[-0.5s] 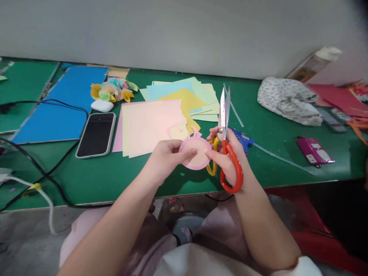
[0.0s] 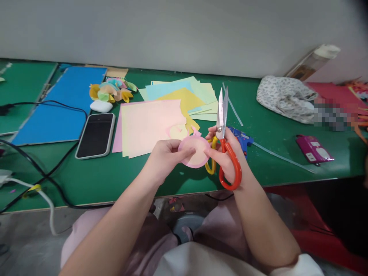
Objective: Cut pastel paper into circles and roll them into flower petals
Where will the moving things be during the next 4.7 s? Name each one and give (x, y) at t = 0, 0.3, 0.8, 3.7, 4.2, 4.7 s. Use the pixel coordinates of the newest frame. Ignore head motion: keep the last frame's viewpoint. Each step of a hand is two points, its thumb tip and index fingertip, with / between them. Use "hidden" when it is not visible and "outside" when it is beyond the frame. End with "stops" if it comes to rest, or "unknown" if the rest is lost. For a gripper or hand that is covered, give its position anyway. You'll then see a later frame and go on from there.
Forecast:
scissors with red and yellow handles: (223, 142) (224, 141) (199, 169) hidden hidden (206, 168)
pink paper circle: (194, 151) (191, 149) (130, 118) (162, 133) (160, 133) (158, 133)
pale peach paper circle: (195, 153) (192, 150) (133, 119) (162, 133) (161, 134) (160, 134)
left hand: (199, 150)/(193, 154) (193, 147)/(188, 150) (130, 113)/(129, 133) (158, 131)/(155, 140) (157, 129)/(154, 139) (155, 131)/(150, 142)
right hand: (204, 150)/(210, 133) (204, 145)/(212, 131) (201, 210)/(184, 164) unknown

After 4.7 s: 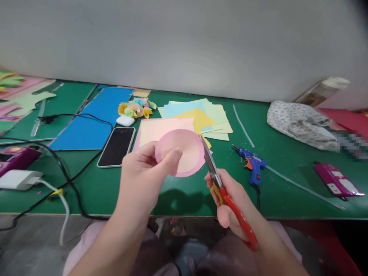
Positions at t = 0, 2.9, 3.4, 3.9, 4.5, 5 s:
scissors with red and yellow handles: (221, 190) (225, 189) (228, 190) (230, 191) (234, 192) hidden
pink paper circle: (180, 153) (184, 160) (183, 161) (183, 163) (186, 165) (187, 162)
pale peach paper circle: (181, 153) (184, 161) (184, 162) (184, 164) (187, 166) (187, 163)
left hand: (177, 150)/(172, 160) (184, 155)/(179, 163) (182, 158)/(177, 159) (181, 160)/(177, 159) (185, 162)/(178, 170) (186, 159)/(180, 166)
right hand: (206, 213)/(203, 182) (241, 226)/(207, 181) unknown

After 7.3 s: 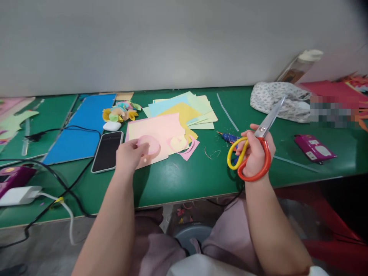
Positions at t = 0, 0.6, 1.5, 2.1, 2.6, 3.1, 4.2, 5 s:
scissors with red and yellow handles: (256, 140) (254, 139) (246, 140) (231, 145) (223, 148) (221, 152) (196, 125) (196, 125)
pink paper circle: (148, 146) (157, 148) stops
pale peach paper circle: (148, 146) (157, 148) stops
pink paper corner offcut: (190, 151) (190, 151) (190, 151) (190, 151) (190, 151) (190, 151) (199, 162) (186, 175)
left hand: (146, 141)/(143, 141) (198, 172)/(193, 157) (212, 207)/(203, 178) (191, 204)/(189, 182) (193, 222)/(195, 212) (197, 215)/(198, 204) (206, 195)/(203, 173) (217, 199)/(209, 169)
right hand: (248, 133)/(250, 128) (245, 133)/(248, 129) (238, 134)/(241, 129) (221, 139)/(222, 134) (214, 143)/(215, 137) (207, 152)/(211, 141) (189, 149)/(182, 145) (193, 155)/(194, 149)

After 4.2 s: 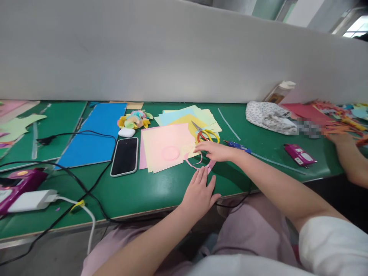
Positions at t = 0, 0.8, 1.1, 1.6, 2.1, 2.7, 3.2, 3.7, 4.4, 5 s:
pink paper corner offcut: (210, 166) (198, 178) (197, 179) (201, 180) (198, 183) (191, 176) (195, 174) (192, 170) (220, 156) (220, 156)
thin curved pink paper strip: (194, 164) (191, 160) (190, 159) (191, 166) (192, 166) (193, 165) (204, 162) (213, 167) (223, 189) (218, 195)
left hand: (220, 195)/(215, 175) (231, 198)/(220, 172) (233, 204)/(222, 174) (229, 210)/(224, 180) (222, 222)/(222, 190) (214, 208)/(211, 178) (217, 201)/(212, 175) (202, 198)/(198, 177) (222, 175)/(222, 162) (221, 175)/(221, 163)
right hand: (201, 155)/(194, 150) (204, 160)/(203, 155) (201, 153)/(200, 149) (192, 166)/(182, 161) (197, 175)/(188, 168) (188, 153)/(187, 144) (211, 179)/(207, 166) (216, 189)/(216, 172) (227, 213)/(224, 196) (225, 221)/(219, 206)

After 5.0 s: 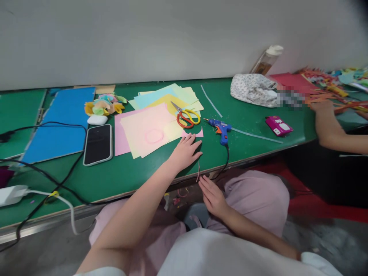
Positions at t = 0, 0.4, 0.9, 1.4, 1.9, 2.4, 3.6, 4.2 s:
pale peach paper circle: (154, 136) (154, 136) (154, 136) (154, 136) (154, 136) (152, 135) (164, 118) (191, 107)
left hand: (201, 153)/(201, 142) (201, 157)/(203, 148) (160, 138)/(162, 132) (154, 143)/(149, 134) (155, 148)/(152, 139) (156, 137)/(153, 129) (164, 114)/(161, 109) (162, 104)/(164, 100)
right hand: (206, 193)/(197, 182) (195, 199)/(194, 191) (203, 184)/(196, 174) (200, 189)/(195, 175) (198, 194)/(188, 193) (195, 197)/(186, 197) (194, 145)/(185, 136) (202, 110)/(196, 106)

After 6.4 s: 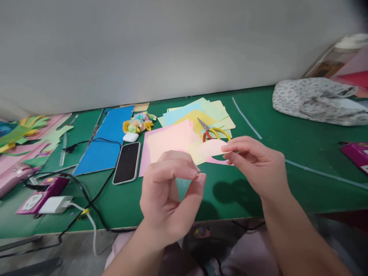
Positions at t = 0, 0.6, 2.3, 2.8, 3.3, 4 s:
pale peach paper circle: (214, 148) (211, 149) (201, 154) (200, 147) (204, 144) (199, 155)
right hand: (225, 153)/(221, 152) (222, 153)/(219, 151) (213, 160)/(209, 154) (211, 160)/(209, 144) (215, 156)/(208, 143) (222, 171)/(207, 156)

